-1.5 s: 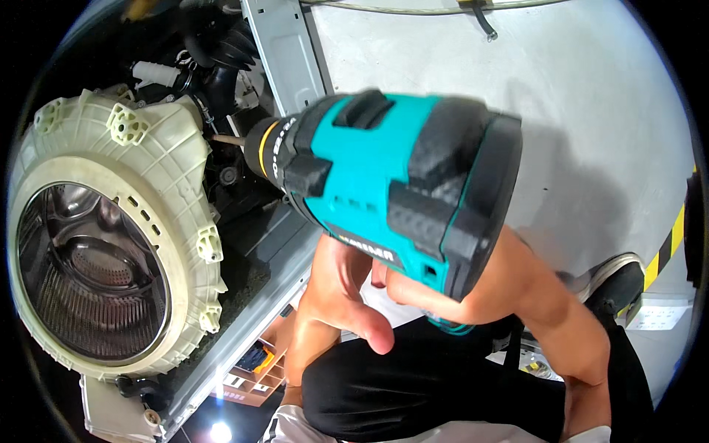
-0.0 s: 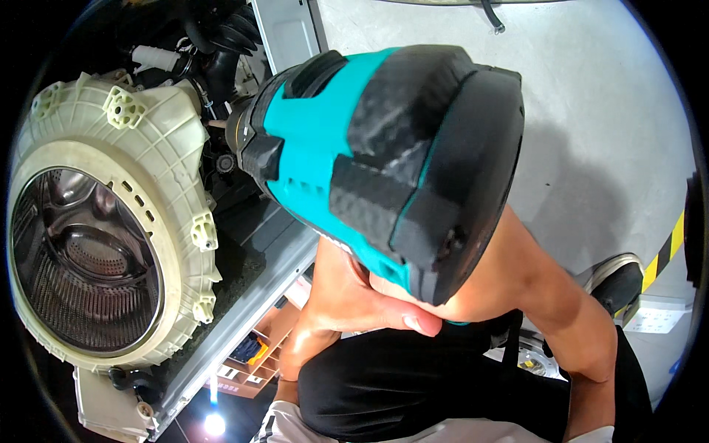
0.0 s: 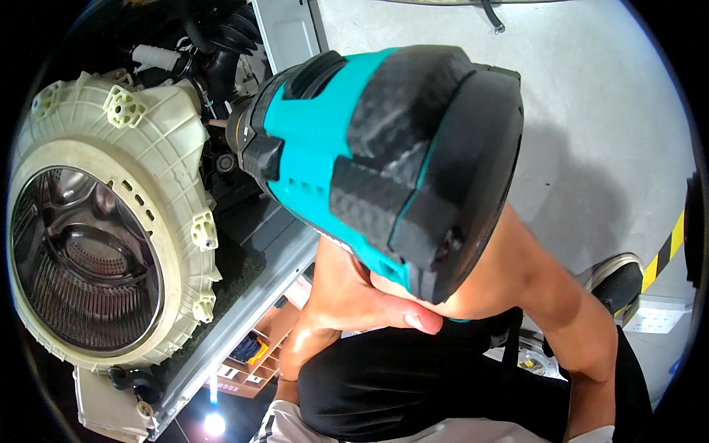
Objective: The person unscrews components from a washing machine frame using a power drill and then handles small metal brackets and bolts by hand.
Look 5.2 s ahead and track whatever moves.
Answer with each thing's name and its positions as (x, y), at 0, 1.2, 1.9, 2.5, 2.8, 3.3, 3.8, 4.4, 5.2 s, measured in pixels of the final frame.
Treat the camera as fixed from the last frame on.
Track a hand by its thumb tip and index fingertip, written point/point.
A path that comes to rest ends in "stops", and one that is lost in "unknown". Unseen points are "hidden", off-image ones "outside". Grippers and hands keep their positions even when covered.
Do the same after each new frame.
teal and black cordless drill with long socket bit: (360, 161) (337, 190) (349, 180) (347, 176) (338, 201) (339, 189) (375, 235) (481, 195) (485, 201)
left hand: (429, 338)/(420, 206) (416, 316)/(411, 278) (423, 314)/(396, 204) (420, 318)/(412, 232) (421, 316)/(411, 226) (420, 298)/(418, 218) (429, 286)/(437, 226) (228, 147)/(239, 139) (204, 121)/(210, 112)
right hand: (388, 290)/(364, 249) (375, 283)/(383, 260) (362, 285)/(363, 243) (367, 279)/(368, 242) (363, 283)/(362, 246) (373, 273)/(371, 225) (431, 313)/(392, 238) (477, 278)/(467, 246) (478, 264)/(474, 246)

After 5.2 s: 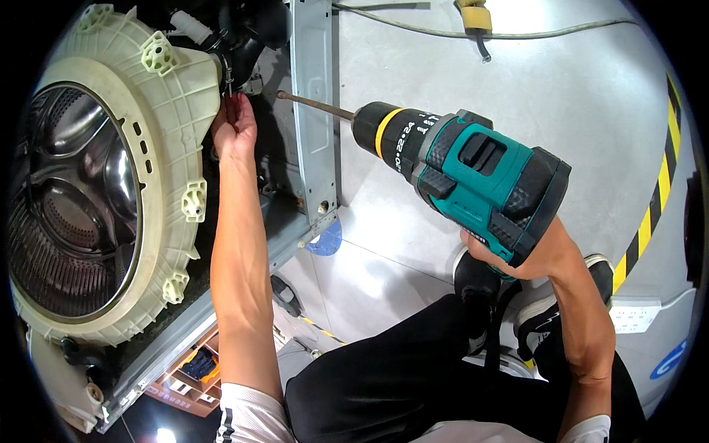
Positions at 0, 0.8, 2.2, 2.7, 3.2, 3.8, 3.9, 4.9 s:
teal and black cordless drill with long socket bit: (474, 179) (483, 177) (499, 167) (483, 174) (509, 273) hidden hidden hidden
left hand: (214, 103)/(221, 96) (214, 103)/(221, 95) (198, 138)/(200, 129) (241, 142)/(241, 124) (219, 257)/(216, 252) (186, 261)/(194, 267) (187, 263)/(195, 266) (150, 266)/(172, 259)
right hand: (468, 235)/(465, 218) (474, 233)/(469, 215) (475, 234)/(470, 208) (478, 237)/(463, 208) (534, 355)/(509, 327) unknown

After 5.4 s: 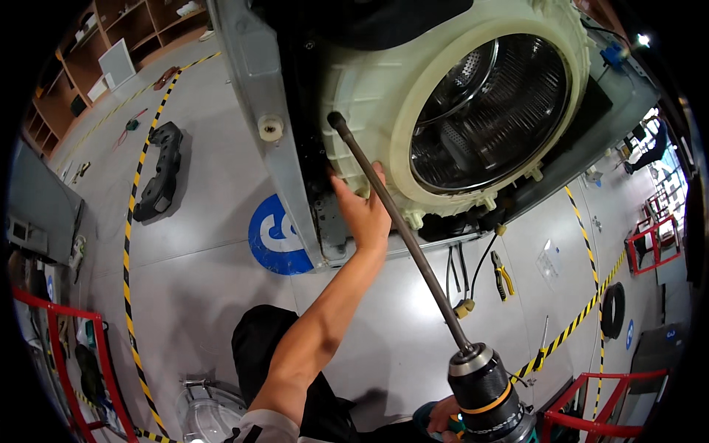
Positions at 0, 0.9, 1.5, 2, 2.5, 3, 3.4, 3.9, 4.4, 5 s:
teal and black cordless drill with long socket bit: (495, 426) (394, 412) (386, 399) (369, 399) (371, 396) (375, 392) (369, 387) (371, 383) (365, 380) (351, 379)
right hand: (428, 420)/(422, 414) (351, 393)/(359, 380) (342, 402)/(354, 368) (339, 407)/(358, 357) (331, 403)/(346, 371) (327, 403)/(341, 367) (327, 403)/(342, 368) (326, 401)/(343, 362) (323, 401)/(338, 362) (322, 401)/(347, 342)

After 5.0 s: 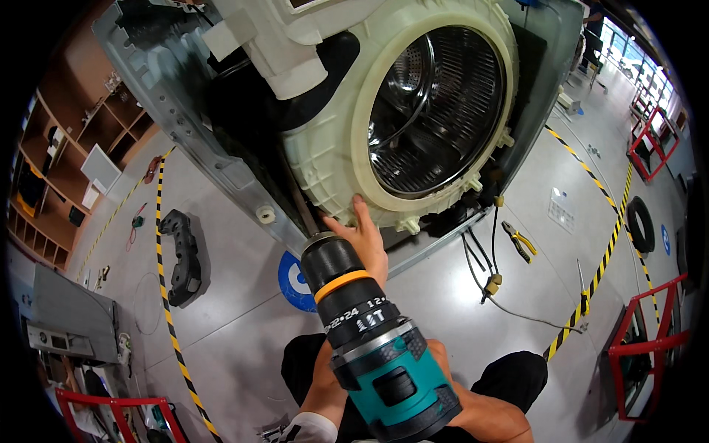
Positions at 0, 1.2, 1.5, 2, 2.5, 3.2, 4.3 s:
teal and black cordless drill with long socket bit: (384, 369) (392, 362) (369, 368) (411, 379) (449, 420) (419, 384) (410, 387)
left hand: (358, 203)/(325, 209) (357, 200)/(327, 206) (359, 199)/(328, 200) (359, 195)/(331, 194) (373, 209)/(351, 205) stops
right hand: (368, 393)/(372, 342) (376, 383)/(384, 336) (379, 369)/(387, 343) (401, 384)/(404, 346) (430, 407)/(430, 390) (407, 381)/(404, 373) (395, 381)/(399, 370)

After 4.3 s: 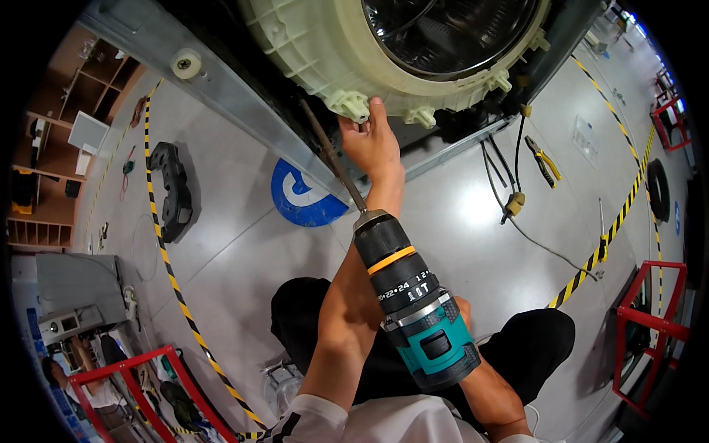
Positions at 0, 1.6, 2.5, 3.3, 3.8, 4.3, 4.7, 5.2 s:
right hand: (406, 323)/(412, 308) (401, 322)/(411, 316) (399, 321)/(404, 315) (402, 322)/(409, 312) (403, 319)/(411, 309) (402, 317)/(409, 306) (400, 315)/(408, 304) (398, 312)/(405, 295)

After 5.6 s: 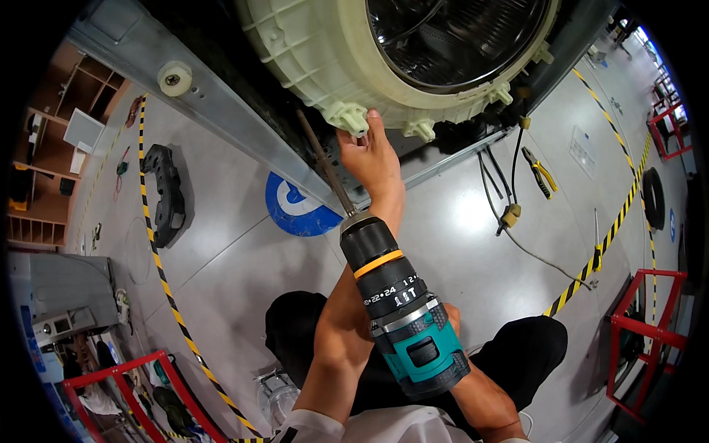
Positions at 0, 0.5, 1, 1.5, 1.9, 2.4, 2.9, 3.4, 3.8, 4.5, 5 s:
teal and black cordless drill with long socket bit: (413, 337) (412, 331) (399, 334) (414, 328) (422, 332) (442, 367) (544, 391) (587, 371) (581, 361) (585, 345) (580, 345)
left hand: (372, 112)/(355, 106) (372, 111)/(354, 107) (371, 114)/(354, 108) (375, 112)/(355, 105) (379, 116)/(356, 106) (374, 115)/(354, 105) (320, 121)/(326, 108) (299, 91)/(309, 88) (299, 106)/(302, 92) (314, 112)/(325, 93) (295, 101)/(299, 84)
right hand: (394, 328)/(400, 314) (394, 326)/(401, 313) (387, 331)/(396, 307) (390, 329)/(397, 309) (400, 333)/(410, 319) (412, 355)/(419, 349) (513, 403)/(517, 376) (558, 389)/(556, 360) (551, 382)/(550, 353) (559, 366)/(553, 340) (553, 368)/(547, 341)

